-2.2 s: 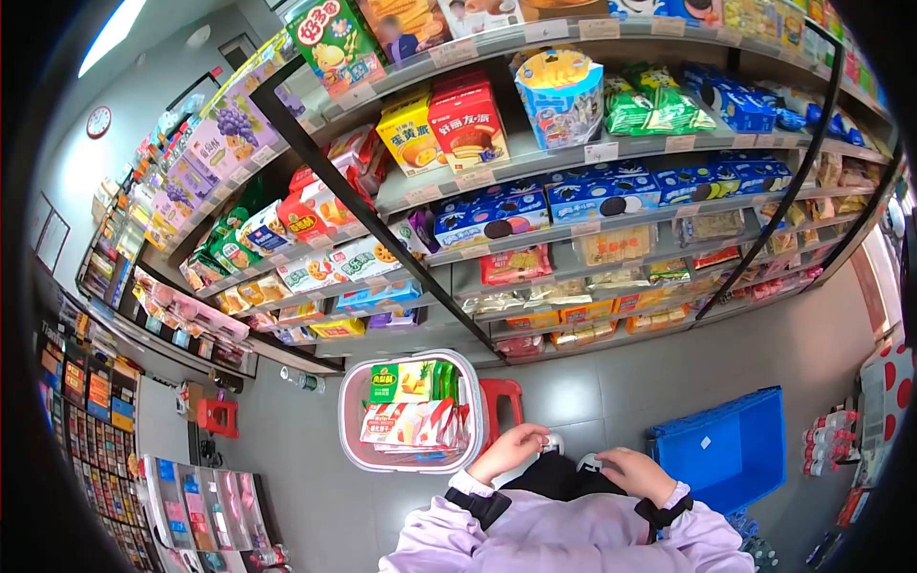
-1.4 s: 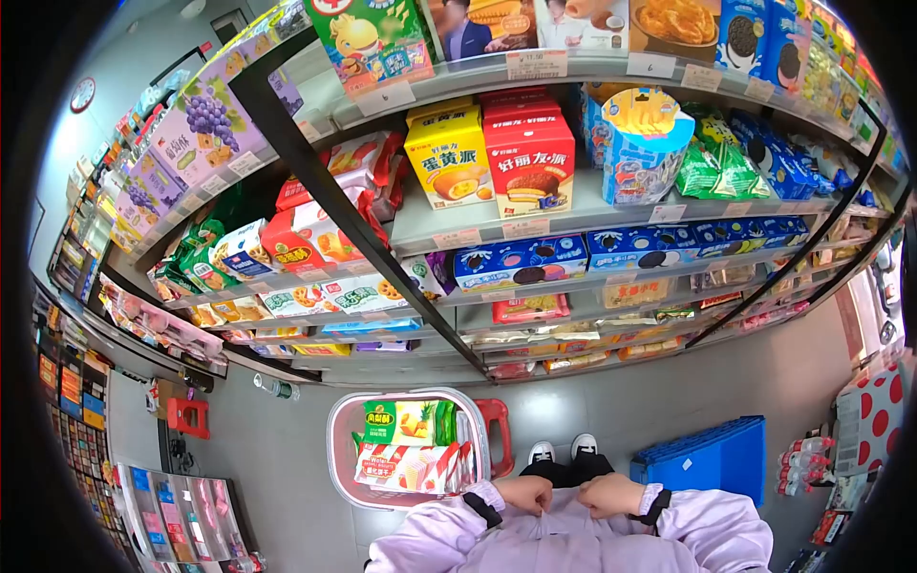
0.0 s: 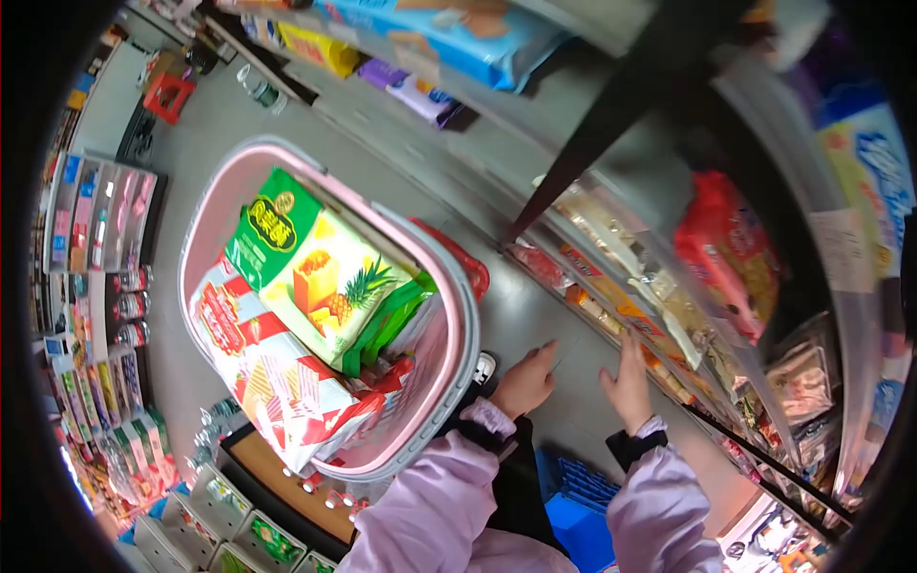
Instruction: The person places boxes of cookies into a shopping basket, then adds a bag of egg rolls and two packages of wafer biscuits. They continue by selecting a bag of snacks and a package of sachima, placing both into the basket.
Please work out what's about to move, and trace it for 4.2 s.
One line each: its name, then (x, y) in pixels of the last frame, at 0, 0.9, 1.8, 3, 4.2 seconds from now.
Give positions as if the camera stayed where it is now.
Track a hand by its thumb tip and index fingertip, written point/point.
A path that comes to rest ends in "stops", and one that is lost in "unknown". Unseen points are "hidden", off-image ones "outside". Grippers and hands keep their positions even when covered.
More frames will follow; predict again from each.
orange sachima package: (585, 275) (593, 272) (563, 441) outside (104, 343)
left hand: (547, 373)/(552, 342) (569, 320)/(557, 292) (537, 459)/(547, 417) outside (67, 372)/(84, 351)
right hand: (605, 370)/(628, 331) (599, 310)/(614, 282) (566, 492)/(604, 448) outside (77, 399)/(85, 352)

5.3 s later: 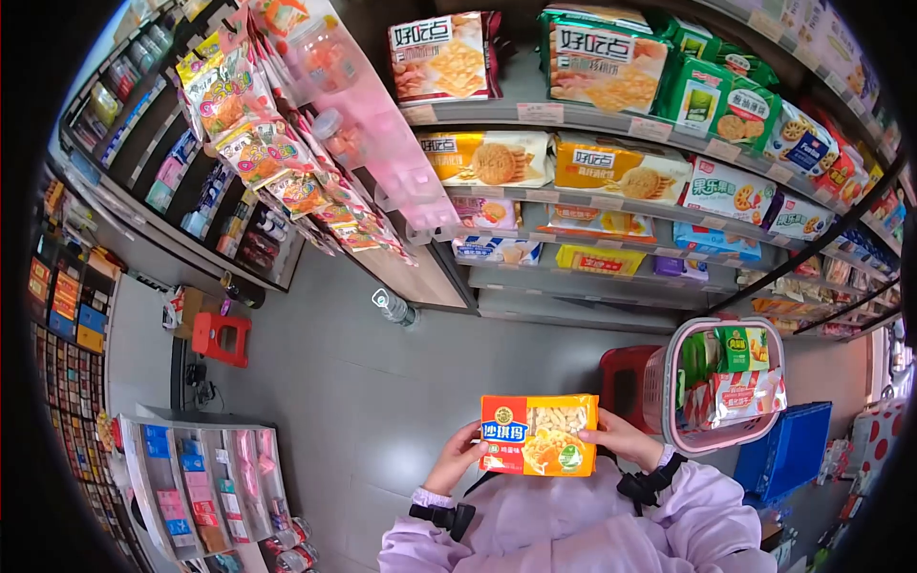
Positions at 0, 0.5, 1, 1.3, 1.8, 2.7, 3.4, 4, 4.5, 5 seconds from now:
orange sachima package: (539, 435) (517, 363) (526, 314) (510, 288) (502, 277) stops
left hand: (486, 442)/(486, 422) (479, 368)/(472, 342) (502, 327)/(497, 311) (491, 301)/(483, 287) (488, 283)/(486, 273) (487, 276)/(475, 270) (453, 414)/(456, 404) (474, 442)/(482, 426) (686, 488)/(685, 476) (781, 491)/(780, 484)
right hand: (578, 435)/(571, 414) (547, 362)/(556, 350) (542, 327)/(549, 308) (531, 309)/(536, 289) (530, 289)/(528, 276) (522, 288)/(524, 280) (504, 410)/(500, 401) (540, 474)/(532, 455) (711, 529)/(712, 510) (781, 531)/(781, 517)

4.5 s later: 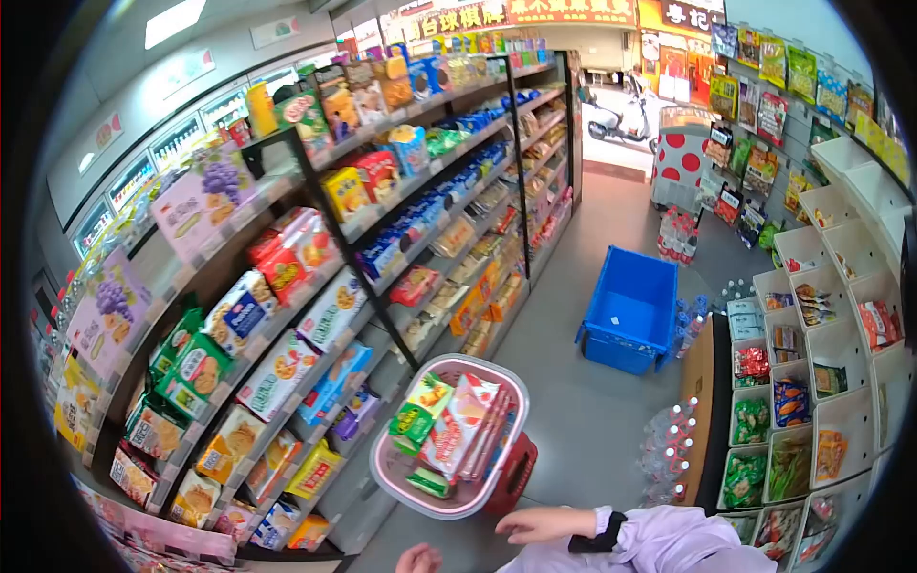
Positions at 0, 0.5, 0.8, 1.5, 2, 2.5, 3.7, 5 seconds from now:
orange sachima package: (458, 317) (458, 317) (458, 317) (458, 317) (458, 317) (458, 317) (474, 313) (490, 297)
left hand: (426, 557)/(428, 547) (548, 439)/(549, 431) (526, 384)/(530, 376) (569, 291)/(569, 290) (532, 285)/(531, 286) (487, 279)/(487, 280) (463, 315)/(456, 320) (487, 293)/(474, 300)
right hand: (510, 542)/(497, 532) (607, 440)/(595, 432) (592, 391)/(584, 386) (632, 276)/(626, 275) (579, 265)/(572, 268) (523, 245)/(517, 250) (486, 298)/(479, 294) (505, 284)/(491, 275)

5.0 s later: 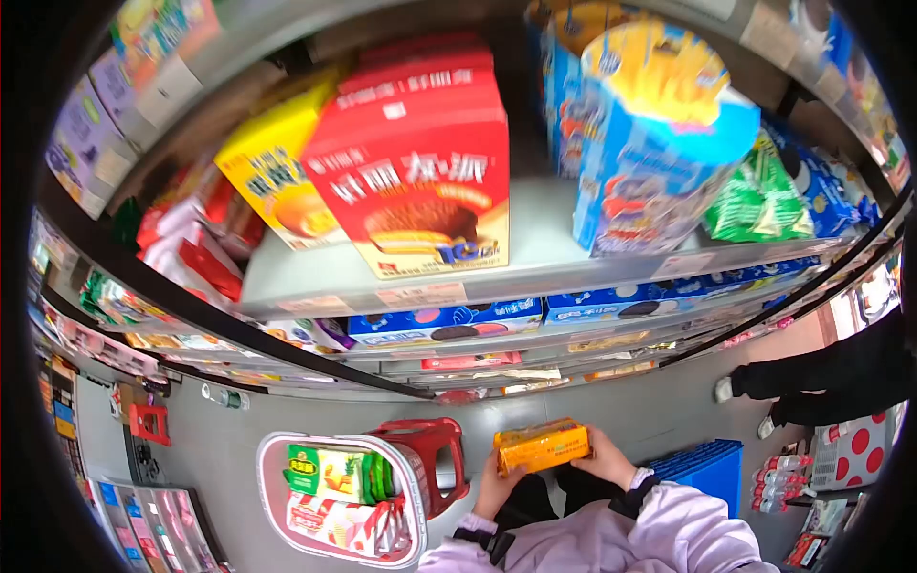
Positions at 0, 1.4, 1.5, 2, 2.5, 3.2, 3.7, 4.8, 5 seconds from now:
orange sachima package: (543, 447) outside outside (181, 515) (167, 451) (158, 410) (176, 404) (226, 407) (235, 396)
left hand: (526, 465)/(511, 445) outside outside (203, 538)/(190, 518) (178, 472)/(173, 451) (166, 425)/(167, 402) (182, 412)/(189, 400) (226, 419)/(228, 409) (234, 410)/(236, 396)
right hand: (572, 460)/(582, 423) outside outside (208, 527)/(191, 505) (193, 473)/(186, 450) (177, 440)/(175, 416) (187, 432)/(192, 412) (244, 426)/(245, 414) (257, 416)/(257, 404)

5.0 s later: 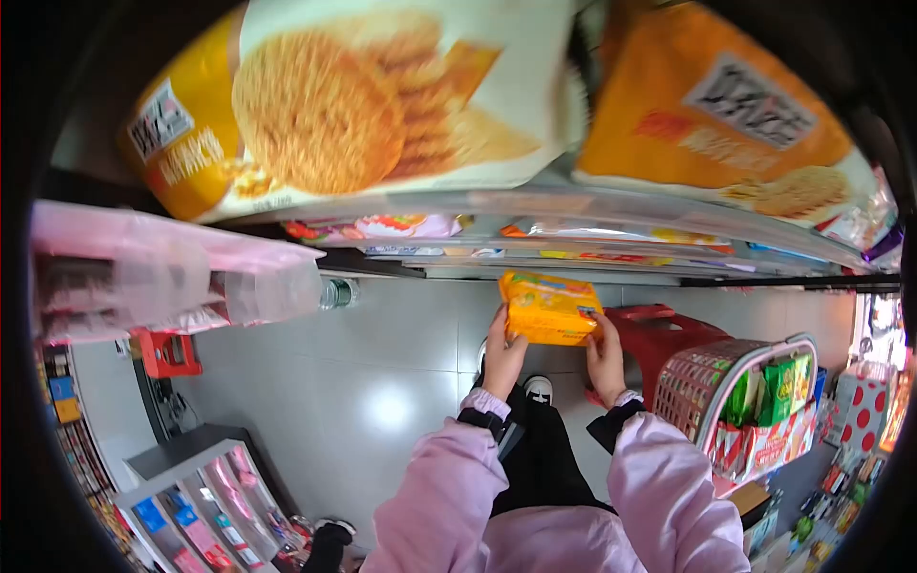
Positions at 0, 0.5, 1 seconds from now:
orange sachima package: (550, 308) (538, 277) (527, 264)
left hand: (522, 336)/(508, 305) (521, 296)/(496, 266) (512, 276)/(482, 253)
right hand: (592, 338)/(597, 315) (576, 287)/(582, 264) (562, 260)/(563, 252)

